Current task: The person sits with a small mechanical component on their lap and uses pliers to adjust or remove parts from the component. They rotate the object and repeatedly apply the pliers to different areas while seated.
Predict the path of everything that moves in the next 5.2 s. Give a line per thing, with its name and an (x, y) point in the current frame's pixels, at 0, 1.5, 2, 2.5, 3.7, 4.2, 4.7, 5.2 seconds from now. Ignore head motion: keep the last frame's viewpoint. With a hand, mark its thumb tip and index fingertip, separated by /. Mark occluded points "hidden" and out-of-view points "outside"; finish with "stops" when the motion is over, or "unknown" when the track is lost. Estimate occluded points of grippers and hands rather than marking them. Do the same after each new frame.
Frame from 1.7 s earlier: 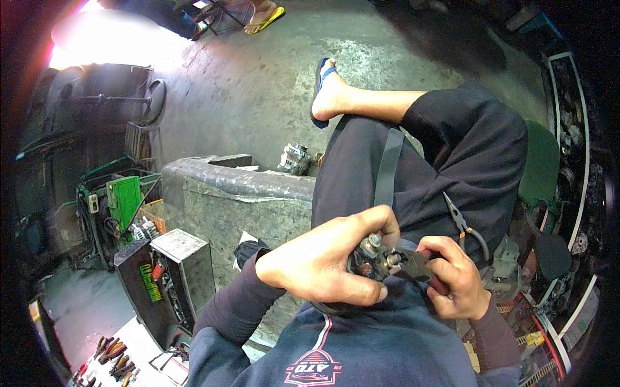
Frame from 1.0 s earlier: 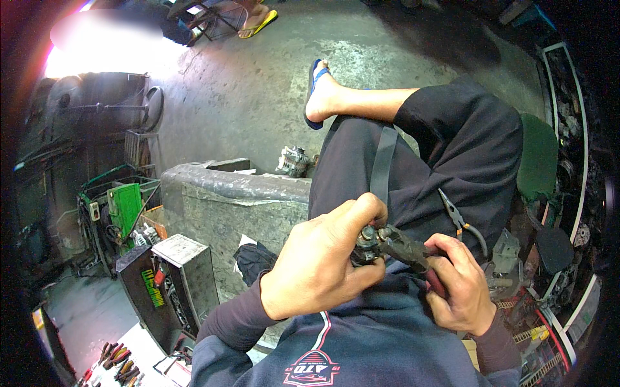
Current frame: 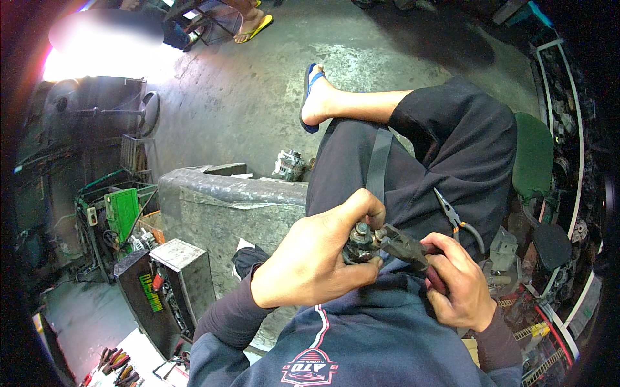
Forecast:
black cylindrical component with grooved pulley: (359, 247) (336, 221) (351, 193) (336, 185) (309, 147) (309, 145) (315, 146) (305, 138)
red-handled combination pliers: (415, 256) (383, 186) (376, 138) (383, 118) (392, 243) (393, 243) (396, 247) (400, 227)
left hand: (373, 264)/(371, 225) (366, 240)/(373, 216) (370, 248)/(404, 260) (386, 188)/(316, 112) (355, 100)/(288, 76) (345, 92)/(296, 76) (376, 95)/(289, 83) (339, 85)/(271, 86)
right hand: (431, 286)/(424, 264) (383, 219)/(375, 227) (394, 179)/(356, 166) (364, 181)/(353, 142) (400, 308)/(375, 278) (405, 308)/(374, 275) (402, 305)/(385, 279) (407, 278)/(397, 239)

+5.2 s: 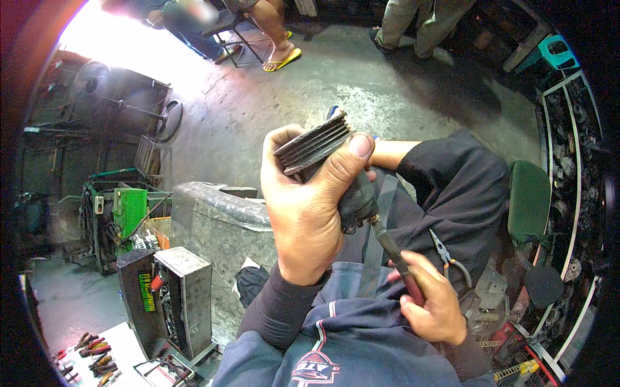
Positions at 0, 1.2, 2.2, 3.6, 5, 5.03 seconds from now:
black cylindrical component with grooved pulley: (336, 176) (343, 178) (349, 175) (344, 169) (349, 174) (349, 174)
red-handled combination pliers: (397, 258) (405, 247) (403, 264) (403, 262) (410, 261) (408, 258)
left hand: (367, 142)/(314, 131) (362, 135)/(327, 128) (369, 141)/(332, 123) (363, 127)/(336, 120) (373, 132)/(334, 128) (375, 132)/(329, 128)
right hand: (400, 303)/(394, 268) (396, 281)/(405, 260) (420, 322)/(392, 305) (419, 322)/(394, 307) (405, 308)/(399, 289) (405, 298)/(405, 278)

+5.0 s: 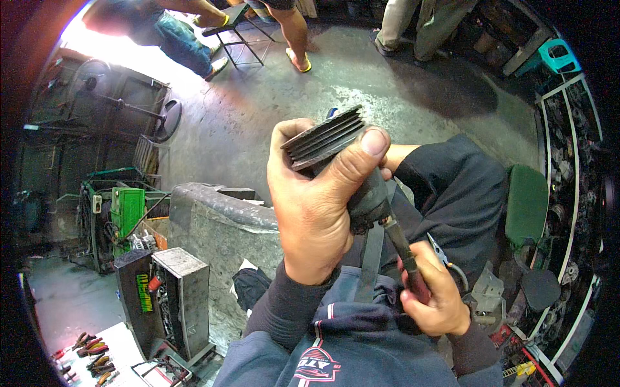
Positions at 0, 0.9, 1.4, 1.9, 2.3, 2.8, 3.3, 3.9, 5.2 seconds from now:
black cylindrical component with grooved pulley: (349, 174) (351, 169) (353, 168) (360, 167) (363, 169) (359, 164) (353, 157) (360, 166) (354, 149)
red-handled combination pliers: (406, 257) (407, 263) (412, 238) (410, 258) (410, 264) (410, 245) (418, 249) (408, 264) (412, 253)
left hand: (375, 133)/(329, 128) (371, 128)/(344, 120) (381, 128)/(327, 125) (381, 118)/(351, 116) (379, 121)/(360, 116) (389, 126)/(338, 122) (372, 109)/(343, 111) (374, 115)/(356, 115) (368, 94)/(353, 101)
right hand: (403, 298)/(402, 278) (422, 319)/(394, 298) (412, 273)/(420, 247) (419, 316)/(396, 295) (422, 320)/(408, 309) (411, 282)/(417, 263) (419, 308)/(401, 285) (424, 323)/(395, 303) (418, 319)/(394, 291)

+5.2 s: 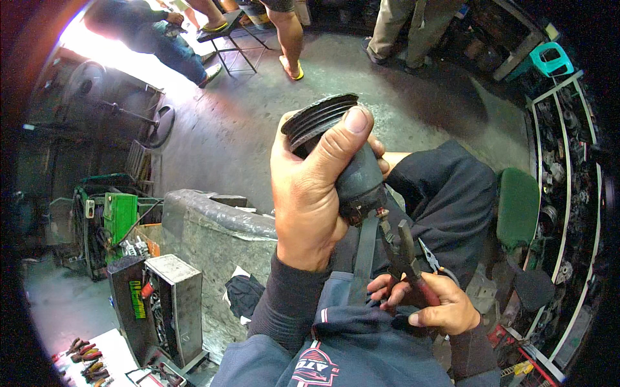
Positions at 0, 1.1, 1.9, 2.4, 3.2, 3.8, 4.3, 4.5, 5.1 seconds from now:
black cylindrical component with grooved pulley: (347, 163) (345, 169) (347, 169) (344, 151) (361, 159) (366, 162) (371, 161) (367, 159) (357, 137)
red-handled combination pliers: (404, 261) (392, 263) (400, 241) (420, 215) (411, 258) (405, 264) (405, 252) (404, 245) (413, 230)
left hand: (361, 110)/(346, 115) (364, 126)/(339, 126) (365, 126)/(329, 129) (342, 105)/(335, 111) (367, 105)/(365, 108) (381, 116)/(365, 111) (393, 113)/(366, 111) (390, 114)/(353, 114) (366, 87)/(334, 96)
right hand: (411, 325)/(387, 299) (392, 325)/(396, 309) (389, 276)/(402, 260) (428, 248)/(432, 230) (428, 316)/(407, 308) (418, 324)/(398, 305) (398, 303)/(390, 277) (398, 283)/(404, 263) (405, 273)/(405, 252)

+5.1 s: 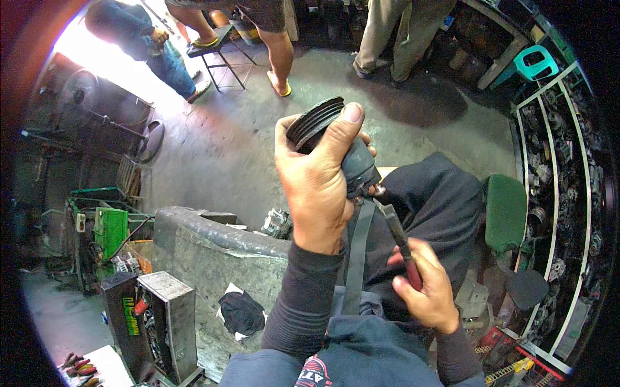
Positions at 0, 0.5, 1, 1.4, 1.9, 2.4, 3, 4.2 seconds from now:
black cylindrical component with grooved pulley: (344, 157) (351, 171) (358, 174) (359, 172) (351, 170) (348, 163) (361, 176) (352, 171)
red-handled combination pliers: (401, 242) (395, 265) (399, 270) (400, 266) (399, 239) (408, 252) (401, 268) (409, 224)
left hand: (352, 109)/(322, 117) (352, 123)/(351, 122) (357, 121)/(366, 121) (386, 126)/(347, 122) (364, 126)/(331, 132) (346, 119)/(335, 123) (351, 126)/(374, 129) (360, 130)/(330, 139)
right hand: (395, 283)/(394, 263) (416, 320)/(390, 315) (421, 324)/(408, 320) (403, 323)/(392, 303) (389, 273)/(401, 258) (398, 291)/(388, 277) (426, 315)/(396, 319) (414, 256)/(419, 236)

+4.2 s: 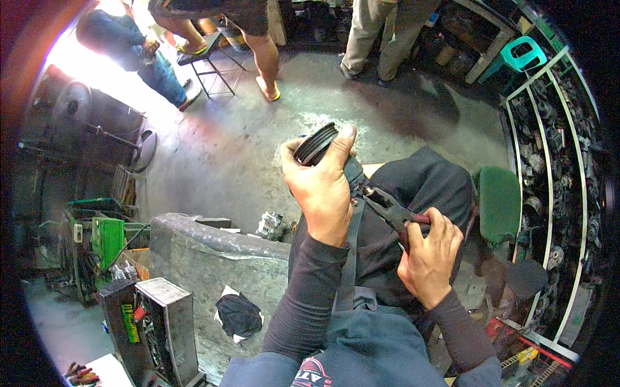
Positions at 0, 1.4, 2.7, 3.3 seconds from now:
red-handled combination pliers: (400, 218) (394, 223) (393, 243) (385, 264)
left hand: (344, 127)/(316, 137) (343, 124)/(315, 136) (351, 132)/(317, 138) (337, 128)/(333, 126)
right hand: (408, 250)/(411, 229) (393, 259)/(402, 241) (391, 264)/(400, 251) (404, 308)/(377, 312)

